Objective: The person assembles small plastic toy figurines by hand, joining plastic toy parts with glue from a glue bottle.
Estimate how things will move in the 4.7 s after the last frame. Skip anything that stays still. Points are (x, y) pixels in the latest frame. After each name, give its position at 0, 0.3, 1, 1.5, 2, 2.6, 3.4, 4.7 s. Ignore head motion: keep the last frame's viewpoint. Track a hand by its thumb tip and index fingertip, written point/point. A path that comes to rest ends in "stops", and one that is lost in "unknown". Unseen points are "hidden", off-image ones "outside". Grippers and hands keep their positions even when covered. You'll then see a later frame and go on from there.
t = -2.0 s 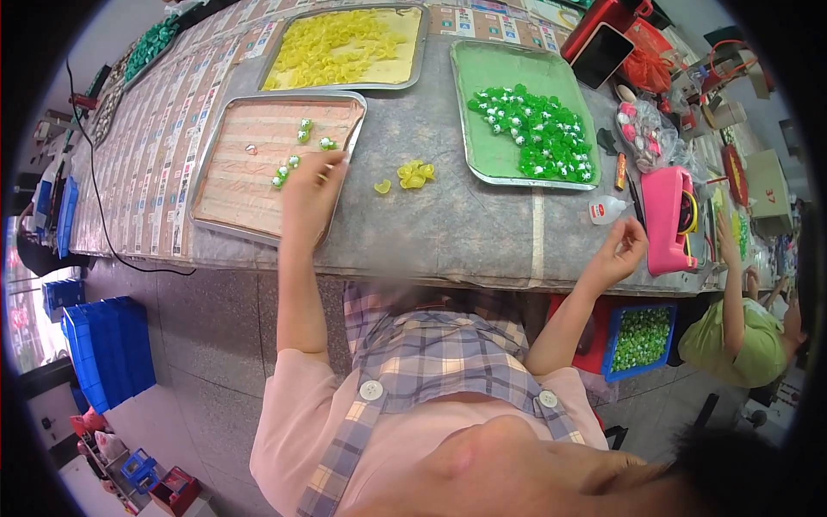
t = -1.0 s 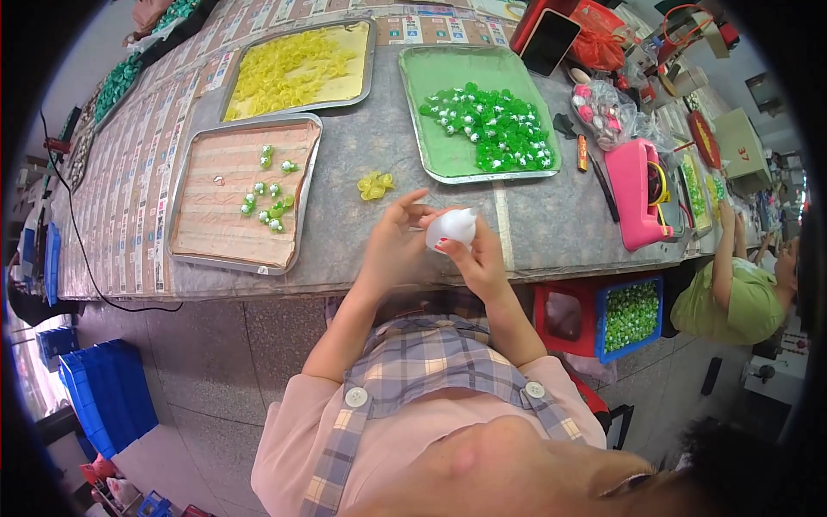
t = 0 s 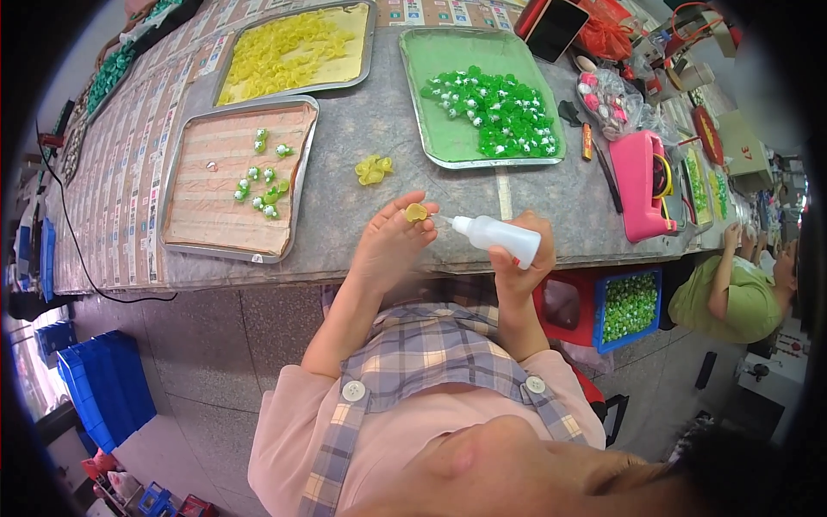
white plastic glue bottle: (501, 238) (489, 239) (484, 238) (488, 235) (485, 235) (481, 236) (525, 214) (573, 176)
right hand: (484, 248)/(514, 227) (467, 246)/(496, 229) (463, 242)/(493, 227) (467, 238)/(496, 225) unknown

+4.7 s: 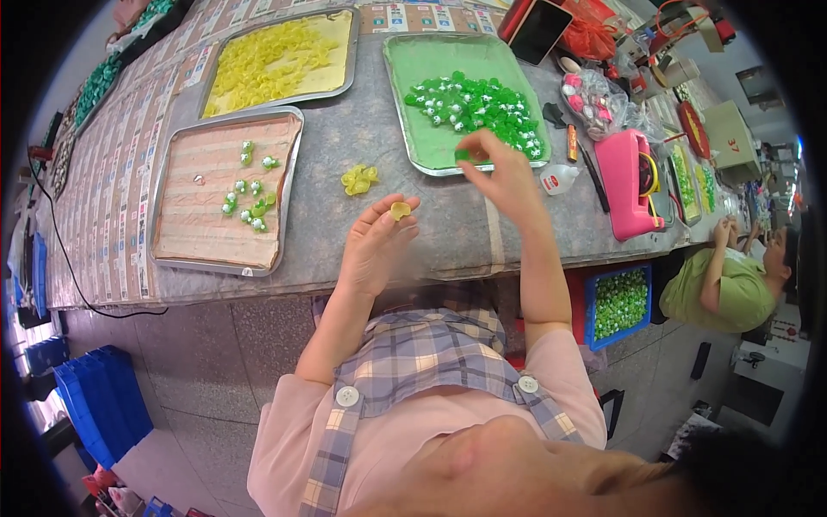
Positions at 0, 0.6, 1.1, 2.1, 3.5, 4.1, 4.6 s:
yellow plastic toy shell: (401, 209) (401, 213) (409, 221) (415, 225) (415, 232) (414, 229) (427, 232)
green and white toy figurine body: (464, 155) (426, 214) (417, 224) (417, 226) (419, 235) (416, 233) (427, 236)
left hand: (390, 214)/(398, 196) (390, 217)/(397, 196) (403, 226)/(407, 205) (409, 232)/(417, 209) (415, 234)/(419, 202) (412, 233)/(414, 201) (424, 243)/(426, 215)
right hand: (466, 161)/(469, 147) (433, 223)/(432, 206) (429, 233)/(432, 224) (428, 238)/(428, 230) (424, 243)/(427, 225) (424, 246)/(427, 222) (422, 247)/(431, 233)

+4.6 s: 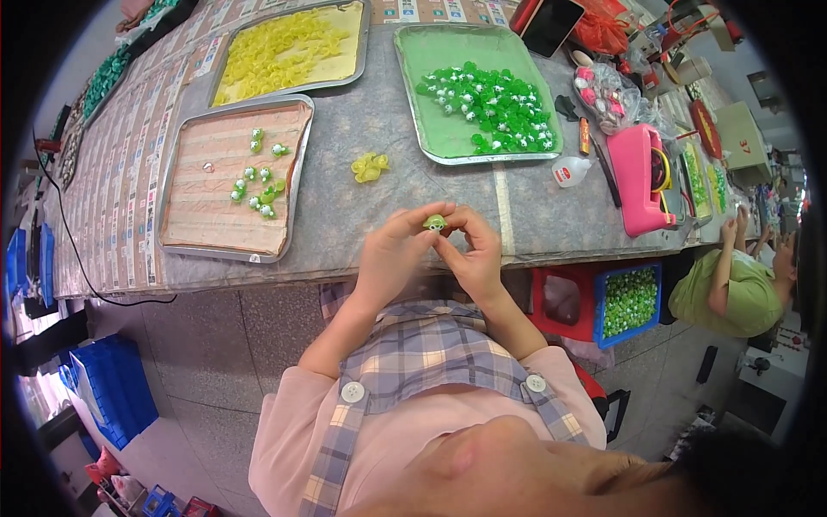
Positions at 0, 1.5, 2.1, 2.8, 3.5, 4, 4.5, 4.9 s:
white plastic glue bottle: (570, 171) (570, 171) (570, 171) (571, 171) (484, 236) (479, 233) (474, 231) (472, 233)
yellow plastic toy shell: (435, 221) (253, 198) (268, 214) stops
green and white toy figurine body: (435, 225) (253, 200) (268, 215) stops
yellow plastic toy shell: hidden (377, 163) (409, 203) (405, 209) stops
left hand: (433, 232)/(436, 205) (274, 195)/(265, 182) (414, 210)/(413, 188) (392, 211)/(400, 190) stops
right hand: (431, 236)/(440, 223) (389, 167)/(386, 158) (422, 206)/(421, 185) (562, 169)/(568, 162) (460, 246)/(494, 224) unknown

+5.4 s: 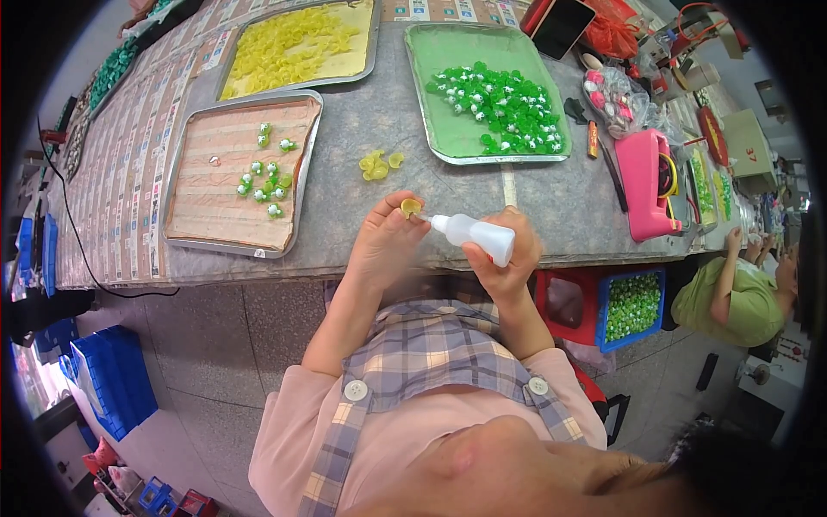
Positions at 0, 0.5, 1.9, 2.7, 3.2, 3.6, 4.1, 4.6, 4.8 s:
white plastic glue bottle: (478, 237) (523, 219) (579, 175) stops
yellow plastic toy shell: (410, 207) (410, 205) (409, 197) (421, 209) (431, 213) (431, 212) (439, 209) (431, 211) (428, 211)
green and white toy figurine body: hidden hidden (449, 197) (427, 213) (433, 215) (430, 215) (439, 212) (431, 215) (428, 213)
left hand: (398, 210)/(406, 193) (397, 211)/(406, 190) (395, 200)/(403, 184) (417, 217)/(417, 199) (428, 230)/(431, 206) (428, 223)/(430, 196) (434, 227)/(437, 195) (430, 223)/(435, 196) (428, 221)/(432, 194)
right hand: (456, 242)/(486, 225) (499, 222)/(525, 211) (455, 191)/(448, 180) (438, 219)/(438, 208) (439, 221)/(443, 201) (436, 222)/(439, 207) stops

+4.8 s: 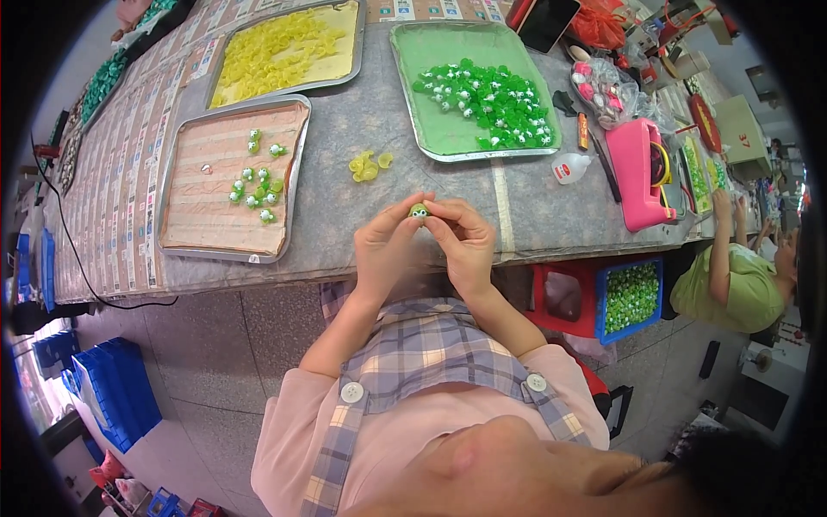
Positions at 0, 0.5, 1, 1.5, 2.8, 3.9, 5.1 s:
yellow plastic toy shell: (419, 209) (418, 211) (416, 210) (421, 212) (431, 227) stops
green and white toy figurine body: (419, 212) (418, 213) (417, 212) (422, 216) (433, 229) stops
left hand: (419, 219)/(422, 193) (417, 220)/(422, 195) (414, 217)/(420, 196) (417, 217)/(427, 199) (425, 234)/(435, 219) (412, 219)/(433, 218) (422, 228)/(425, 223)
right hand: (430, 220)/(429, 204) (428, 221)/(429, 208) (427, 228)/(429, 206) (423, 234)/(433, 206) (436, 229)/(434, 227) (430, 238)/(440, 227) (436, 240)/(445, 226)

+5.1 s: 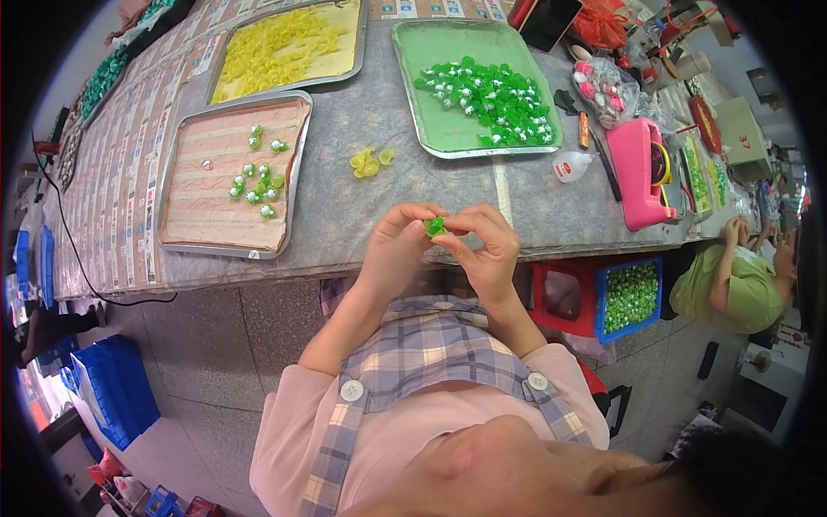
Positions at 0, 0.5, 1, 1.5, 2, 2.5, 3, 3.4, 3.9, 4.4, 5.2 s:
yellow plastic toy shell: (267, 211) (267, 211) (267, 211) (267, 211) (267, 211) (267, 211) (267, 211) (246, 170) (233, 196) (267, 210) (267, 210)
yellow plastic toy shell: (433, 224) (436, 219) (429, 217) (426, 216) (429, 218) (429, 219) (433, 217) (260, 177) (233, 197) (237, 221) (237, 221)
green and white toy figurine body: (435, 226) (438, 221) (429, 221) (428, 221) (431, 223) (431, 224) (434, 221) (260, 180) (233, 198) (237, 223) (237, 223)
yellow plastic toy shell: (386, 156) (386, 156) (386, 156) (386, 156) (386, 156) (386, 156) (386, 156) (386, 156) (381, 153) (419, 204) (408, 202)
left hand: (422, 224)/(426, 219) (427, 228)/(426, 212) (422, 231)/(410, 189) (419, 227)/(410, 187) (424, 226)/(425, 204) (423, 225)/(424, 208) (428, 224)/(427, 207) (265, 185)/(259, 173) (248, 200)/(241, 192) (415, 212)/(418, 192) (400, 208)/(404, 189)
right hand: (437, 237)/(446, 223) (440, 234)/(450, 214) (437, 234)/(445, 226) (428, 239)/(442, 213) (430, 240)/(445, 214) (429, 240)/(444, 218) (429, 238)/(445, 214) (458, 203)/(464, 192) (388, 165)/(388, 155) (425, 216)/(428, 208) (555, 166)/(568, 157)

